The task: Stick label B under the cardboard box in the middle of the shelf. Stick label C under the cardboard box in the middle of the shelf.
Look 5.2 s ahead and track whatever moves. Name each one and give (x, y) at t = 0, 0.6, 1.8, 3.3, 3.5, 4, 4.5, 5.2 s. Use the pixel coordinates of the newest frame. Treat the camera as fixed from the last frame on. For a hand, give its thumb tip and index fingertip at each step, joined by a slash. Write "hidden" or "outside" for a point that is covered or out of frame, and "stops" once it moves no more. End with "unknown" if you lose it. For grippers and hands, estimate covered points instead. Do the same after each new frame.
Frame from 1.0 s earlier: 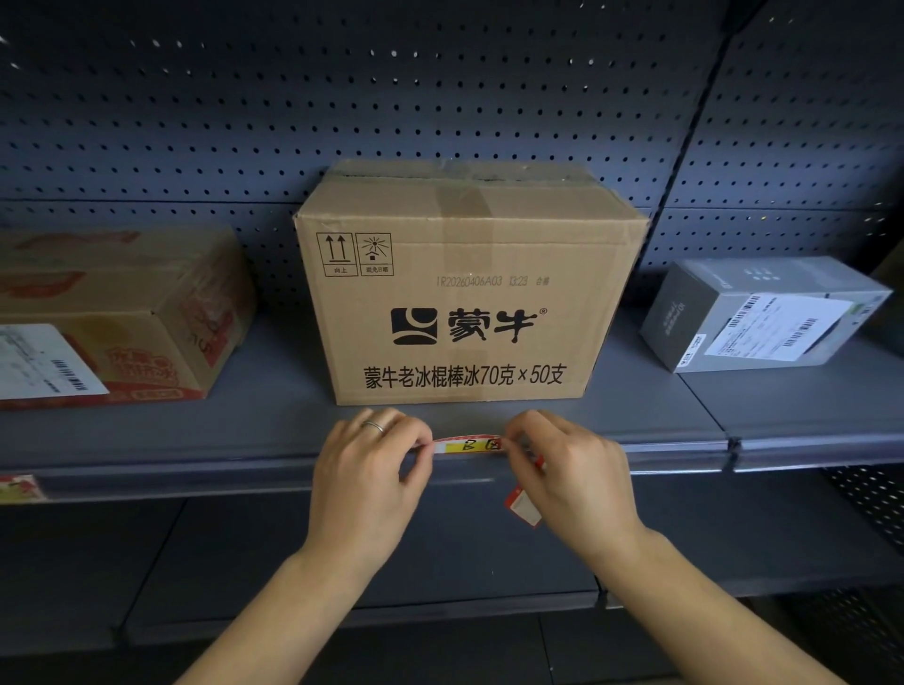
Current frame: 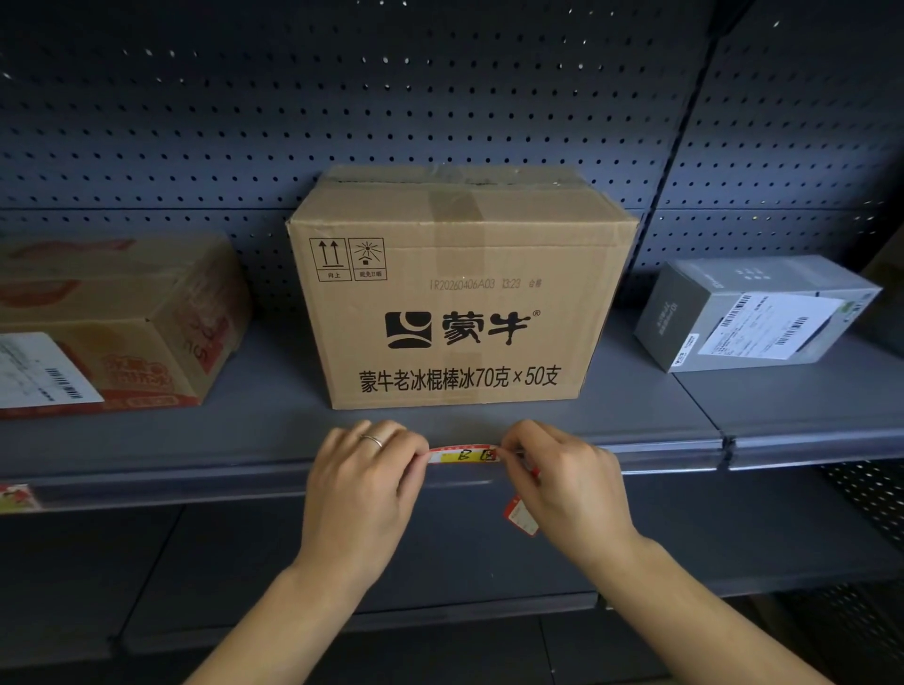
red and yellow label marked B: (463, 455) (463, 447) (499, 436) (463, 472) (458, 475) (462, 473) (452, 473) (447, 472)
red and yellow label marked C: (524, 514) (525, 500) (567, 503) (523, 531) (524, 533) (528, 532) (525, 518) (729, 408)
left hand: (420, 459)/(418, 463) (422, 457)/(420, 455) (413, 492)/(403, 465) (410, 488)/(407, 459) (410, 488)/(408, 461) (420, 462)/(417, 462) (427, 468)/(421, 457) (693, 403)/(709, 393)
right hand: (505, 448)/(516, 457) (508, 433)/(516, 443) (542, 444)/(545, 449) (503, 465)/(502, 467) (501, 468)/(501, 469) (510, 462)/(508, 468) (513, 446)/(508, 448) (760, 389)/(759, 410)

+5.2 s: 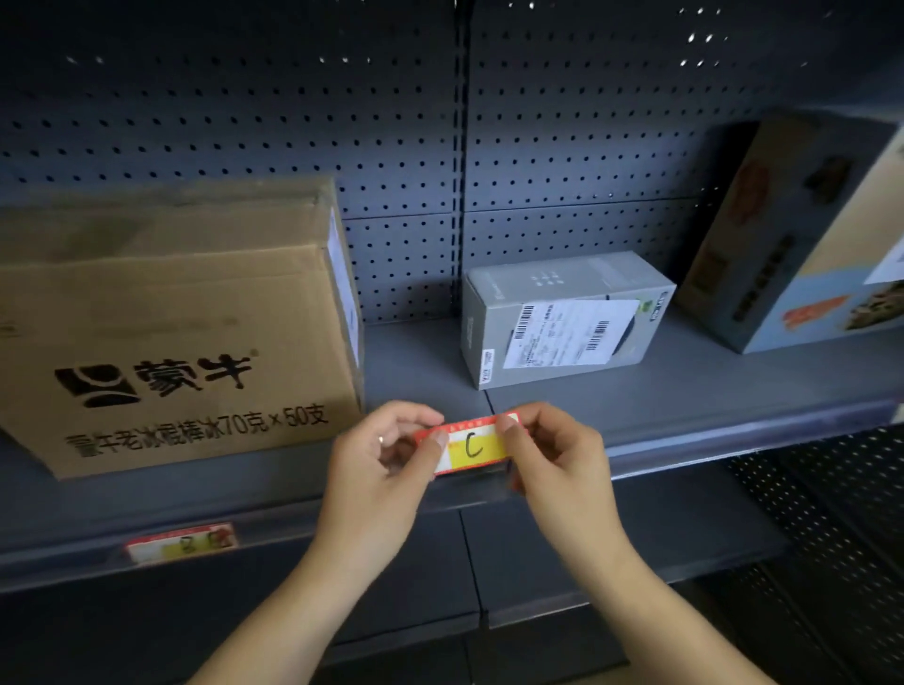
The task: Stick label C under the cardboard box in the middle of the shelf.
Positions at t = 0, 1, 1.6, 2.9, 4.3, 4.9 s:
red and yellow label marked C: (470, 445) (605, 435) (621, 442) (622, 461) (632, 448) (628, 465)
left hand: (438, 441)/(444, 430) (565, 426)/(578, 421) (585, 454)/(601, 450) (589, 471)/(592, 467) (597, 449)/(608, 449) (594, 480)/(595, 468)
right hand: (507, 418)/(500, 445) (650, 420)/(646, 424) (656, 433)/(663, 434) (662, 448)/(661, 451) (671, 443)/(675, 449) (667, 449)/(671, 454)

